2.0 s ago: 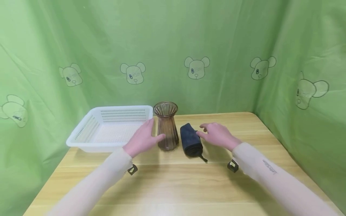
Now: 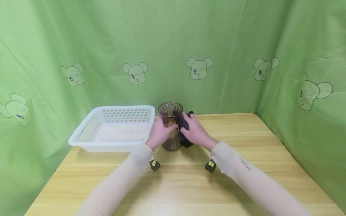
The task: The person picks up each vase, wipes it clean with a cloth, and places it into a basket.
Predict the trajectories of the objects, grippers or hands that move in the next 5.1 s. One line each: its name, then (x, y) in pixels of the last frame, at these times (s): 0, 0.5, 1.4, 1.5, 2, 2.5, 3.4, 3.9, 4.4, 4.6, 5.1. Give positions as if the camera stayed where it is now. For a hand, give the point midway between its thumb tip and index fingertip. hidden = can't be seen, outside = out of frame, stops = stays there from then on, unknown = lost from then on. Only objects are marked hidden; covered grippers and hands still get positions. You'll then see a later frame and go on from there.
dark rolled cloth: (187, 130) (190, 144) (188, 137) (189, 140) (190, 144) (188, 136) (188, 132) (189, 146) (188, 138) (187, 131) (187, 148)
right hand: (190, 119) (191, 132) (190, 124) (190, 127) (191, 132) (190, 124) (190, 120) (190, 135) (189, 125) (188, 120) (189, 136)

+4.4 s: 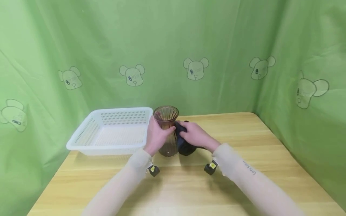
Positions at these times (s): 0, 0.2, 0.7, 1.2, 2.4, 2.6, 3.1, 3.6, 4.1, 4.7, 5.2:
dark rolled cloth: (185, 139) (185, 132) (186, 149) (185, 136) (186, 133) (185, 135) (187, 149) (186, 131) (188, 149) (186, 132) (187, 146)
right hand: (187, 126) (186, 121) (187, 136) (185, 124) (187, 121) (186, 123) (189, 137) (187, 119) (189, 136) (187, 120) (188, 134)

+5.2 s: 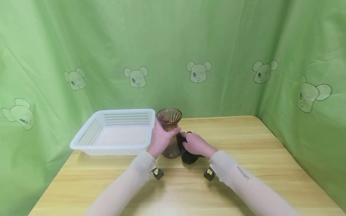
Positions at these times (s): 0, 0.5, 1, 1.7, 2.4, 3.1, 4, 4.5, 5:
dark rolled cloth: (189, 148) (189, 140) (189, 141) (189, 141) (189, 148) (187, 134) (189, 144) (189, 136) (190, 150)
right hand: (190, 136) (189, 128) (189, 129) (189, 128) (189, 136) (189, 122) (189, 132) (189, 125) (190, 138)

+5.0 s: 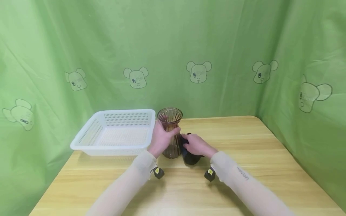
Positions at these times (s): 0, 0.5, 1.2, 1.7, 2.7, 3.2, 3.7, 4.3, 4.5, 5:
dark rolled cloth: (190, 150) (190, 134) (190, 151) (190, 139) (191, 147) (189, 138) (190, 151) (189, 134) (190, 141) (192, 149)
right hand: (190, 138) (190, 124) (191, 138) (190, 128) (190, 135) (189, 126) (191, 140) (188, 123) (189, 130) (191, 138)

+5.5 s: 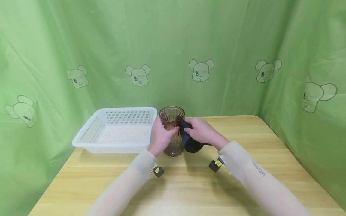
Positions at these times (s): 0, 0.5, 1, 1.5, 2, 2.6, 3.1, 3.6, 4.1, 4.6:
dark rolled cloth: (191, 136) (192, 151) (191, 138) (190, 146) (192, 145) (191, 143) (192, 147) (192, 139) (194, 149) (192, 135)
right hand: (191, 123) (193, 140) (191, 125) (191, 136) (191, 134) (191, 131) (192, 135) (192, 127) (193, 137) (192, 123)

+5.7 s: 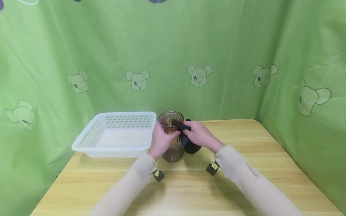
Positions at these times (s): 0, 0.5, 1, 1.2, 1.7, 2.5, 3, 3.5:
dark rolled cloth: (190, 137) (190, 151) (191, 143) (192, 136) (192, 151) (191, 139) (192, 153) (191, 139)
right hand: (190, 126) (190, 139) (190, 132) (191, 125) (192, 139) (191, 127) (192, 141) (191, 127)

